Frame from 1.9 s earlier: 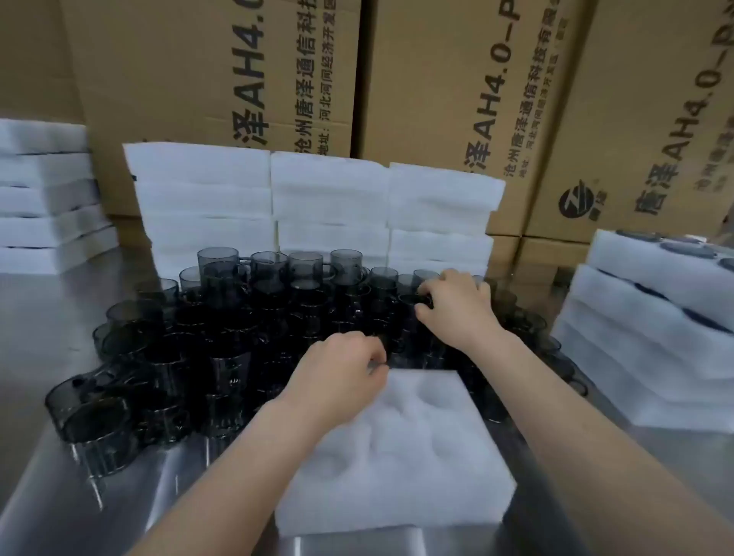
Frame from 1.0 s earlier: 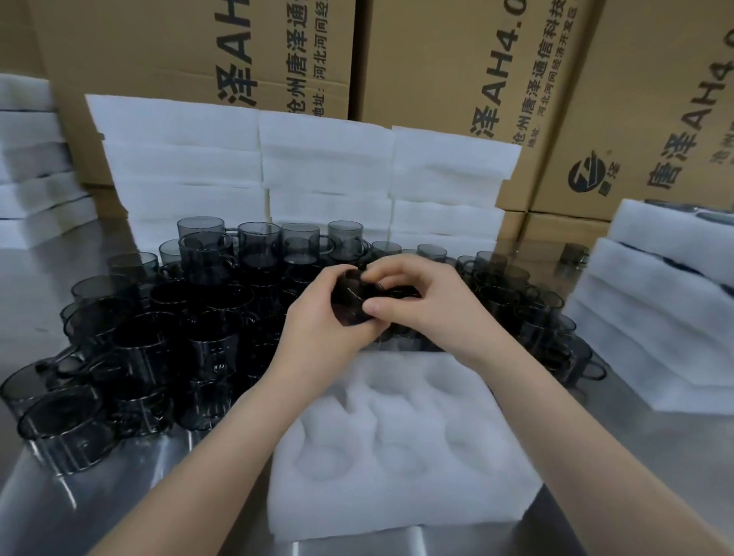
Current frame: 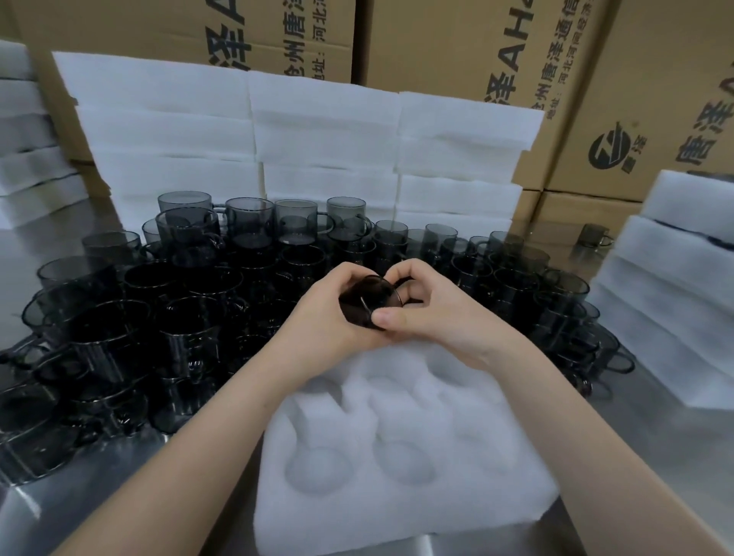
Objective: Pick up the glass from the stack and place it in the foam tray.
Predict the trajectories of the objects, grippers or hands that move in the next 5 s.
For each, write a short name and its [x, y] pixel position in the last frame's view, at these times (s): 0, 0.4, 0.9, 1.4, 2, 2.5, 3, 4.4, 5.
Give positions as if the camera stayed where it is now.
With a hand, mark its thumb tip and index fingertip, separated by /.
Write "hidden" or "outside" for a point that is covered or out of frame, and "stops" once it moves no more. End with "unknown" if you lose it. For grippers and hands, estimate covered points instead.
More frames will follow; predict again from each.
smoky glass mug: [369, 302] [375, 303] [391, 312] [374, 294] [385, 300] [382, 311] [370, 308] [385, 309] [385, 312]
left hand: [396, 338]/[383, 288] [400, 337]/[386, 267] [409, 352]/[410, 270] [403, 330]/[394, 262] [416, 340]/[404, 270] [408, 343]/[395, 263] [402, 329]/[390, 287] [409, 350]/[401, 281] [408, 351]/[399, 285]
right hand: [373, 320]/[381, 289] [365, 315]/[381, 291] [405, 274]/[420, 294] [374, 320]/[386, 277] [406, 271]/[401, 272] [394, 282]/[410, 311] [415, 288]/[398, 304] [400, 268]/[412, 291] [376, 304]/[404, 292]

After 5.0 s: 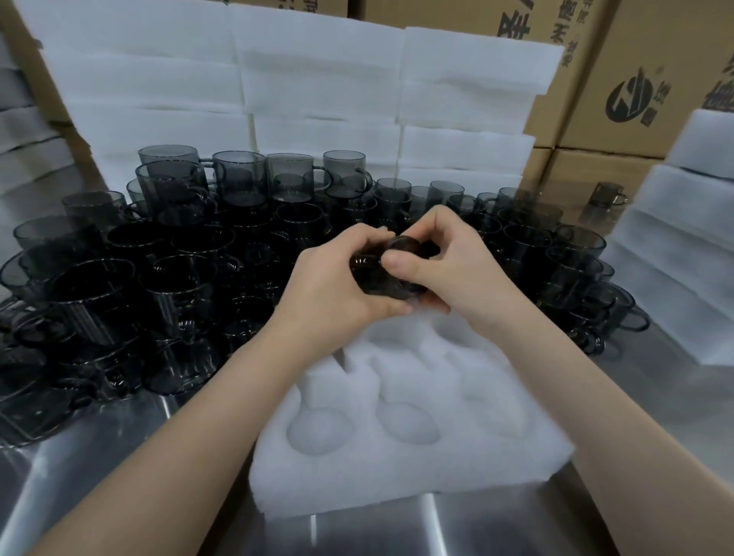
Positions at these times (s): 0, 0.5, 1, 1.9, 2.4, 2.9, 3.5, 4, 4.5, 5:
smoky glass mug: [388, 268] [378, 250] [388, 252] [397, 245] [415, 260] [400, 264] [380, 251] [375, 283] [323, 313] [321, 321]
left hand: [413, 310]/[402, 240] [412, 283]/[377, 217] [414, 286]/[369, 245] [411, 293]/[394, 215] [407, 306]/[422, 207] [423, 298]/[392, 191] [404, 282]/[388, 211] [294, 245]/[325, 251] [274, 226]/[328, 247] [274, 225]/[328, 254]
right hand: [378, 259]/[408, 247] [380, 261]/[396, 215] [376, 245]/[376, 212] [418, 200]/[368, 223] [411, 207]/[374, 221] [401, 235]/[382, 216] [396, 233]/[366, 231] [382, 262]/[370, 265] [325, 328]/[282, 284] [309, 344]/[281, 297]

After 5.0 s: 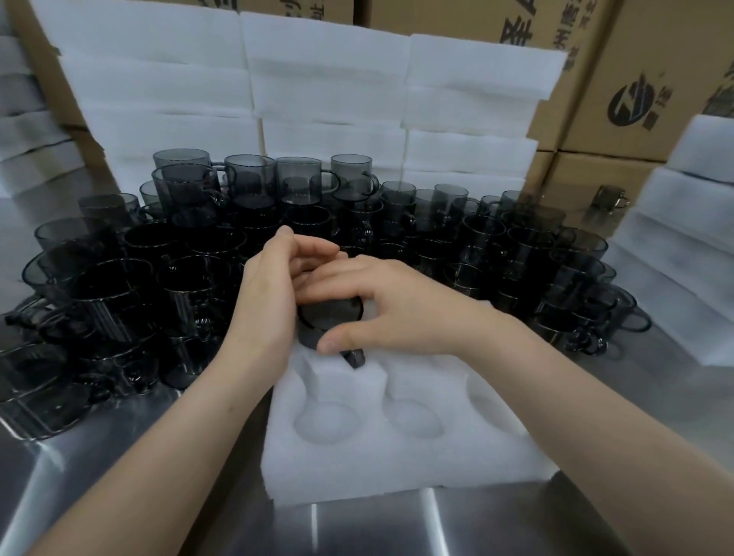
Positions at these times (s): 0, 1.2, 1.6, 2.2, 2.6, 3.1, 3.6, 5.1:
smoky glass mug: [330, 320] [341, 330] stops
smoky glass mug: [352, 175] [351, 176] [381, 165] [367, 245] [387, 255] [368, 236] [392, 248] [393, 255]
left hand: [286, 227]/[338, 255] [360, 293]/[370, 303] [366, 294]/[379, 288] [395, 274]/[372, 233] [408, 278]/[397, 218] [396, 265]/[379, 207] [423, 280]/[400, 221] [404, 290]/[396, 221]
right hand: [320, 342]/[293, 296] [365, 170]/[360, 157] [395, 163]/[394, 174] [375, 264]/[367, 224] [371, 232]/[402, 235] [378, 254]/[380, 222] [415, 199]/[411, 230] [387, 236]/[400, 232]

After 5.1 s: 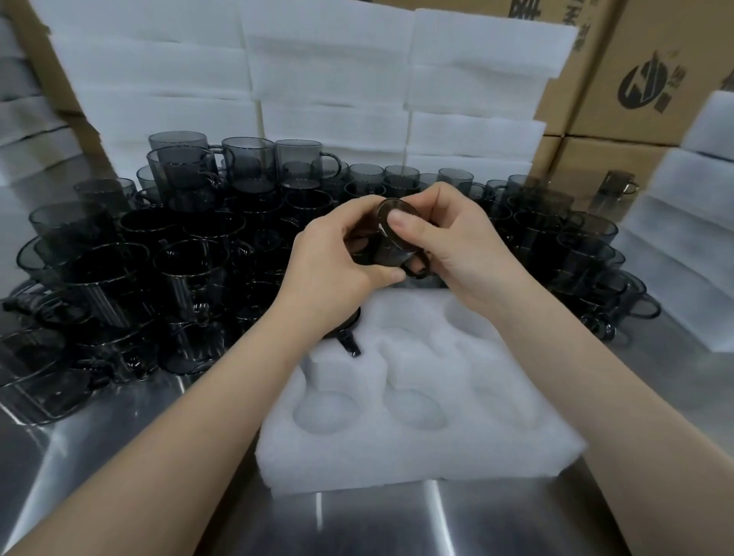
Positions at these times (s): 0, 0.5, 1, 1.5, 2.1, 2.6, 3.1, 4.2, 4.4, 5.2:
smoky glass mug: [396, 237] [372, 212] [357, 198] [374, 213] [389, 216] [407, 224] [394, 221] [409, 244] [372, 214] [402, 302]
left hand: [407, 274]/[399, 203] [397, 250]/[358, 189] [374, 210]/[359, 199] [399, 235]/[373, 205] [389, 226]/[389, 176] [413, 269]/[400, 201] [419, 256]/[392, 182] [421, 271]/[418, 190] [383, 211]/[376, 169] [329, 192]/[366, 223]
right hand: [389, 219]/[403, 215] [397, 198]/[394, 237] [403, 205]/[385, 219] [421, 167]/[432, 241] [398, 193]/[371, 200] [429, 179]/[392, 188] [414, 184]/[378, 211] [411, 193]/[384, 197] [403, 188]/[395, 157] [365, 275]/[396, 268]

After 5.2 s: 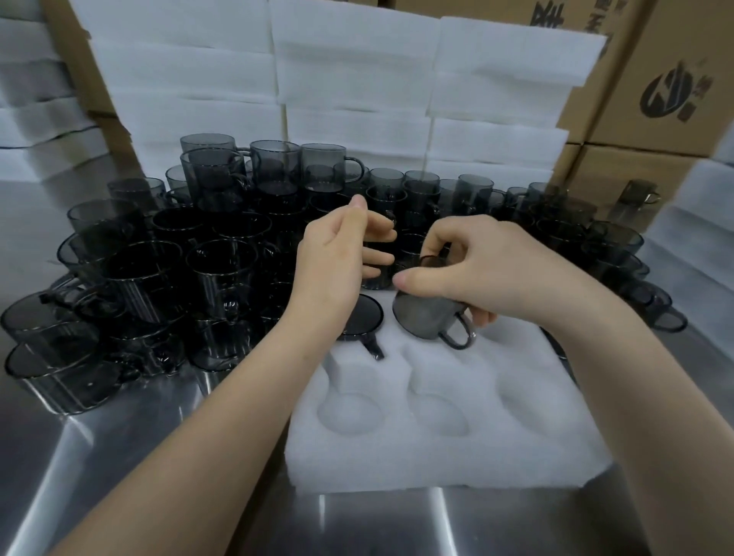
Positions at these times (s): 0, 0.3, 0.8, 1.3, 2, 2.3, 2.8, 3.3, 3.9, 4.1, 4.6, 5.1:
smoky glass mug: [388, 206] [388, 206] [388, 206] [385, 209] [389, 227] [413, 242] [400, 225] [422, 253] [410, 231] [417, 248] [423, 234] [429, 249]
left hand: [356, 196]/[392, 228] [358, 199]/[393, 234] [349, 197]/[382, 235] [397, 230]/[375, 274] [408, 258]/[380, 189] [435, 271]/[410, 200] [427, 259]/[394, 187] [448, 284]/[436, 224] [432, 264]/[413, 214] [431, 286]/[427, 224] [434, 272]/[427, 211] [447, 285]/[437, 221]
right hand: [392, 279]/[421, 273] [380, 307]/[410, 292] [372, 302]/[379, 294] [383, 208]/[384, 200] [399, 230]/[396, 208] [391, 241]/[416, 235] [431, 217]/[405, 205] [411, 205]/[442, 235] [426, 229]/[411, 199] [411, 243]/[424, 223] [440, 209]/[406, 204] [440, 195]/[447, 230]

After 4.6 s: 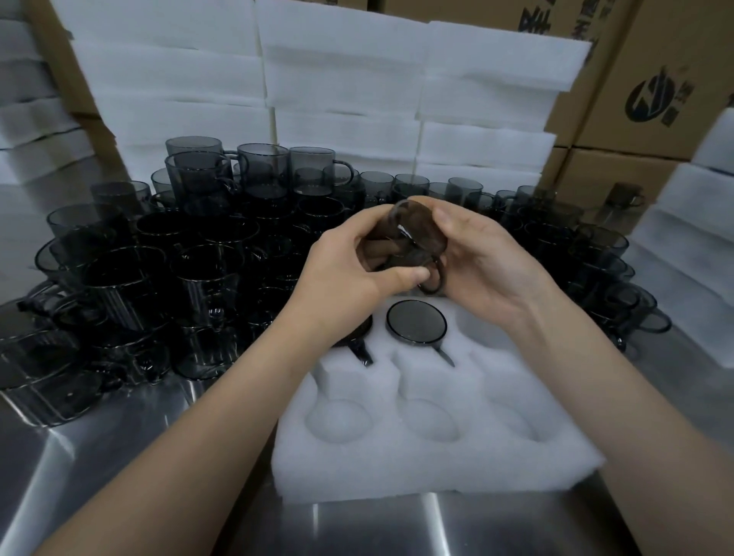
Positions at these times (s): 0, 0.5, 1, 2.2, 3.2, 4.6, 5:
smoky glass mug: [411, 238] [417, 254] [387, 218] [384, 222] [416, 234] [414, 253] [414, 261]
left hand: [422, 276]/[415, 215] [435, 289]/[426, 226] [421, 250]/[377, 204] [389, 212]/[369, 183] [434, 269]/[408, 208] [444, 288]/[408, 180] [434, 301]/[413, 193]
right hand: [428, 213]/[394, 208] [429, 199]/[436, 234] [419, 212]/[414, 250] [446, 180]/[414, 231] [435, 193]/[405, 186] [420, 220]/[387, 209] [415, 218]/[414, 209]

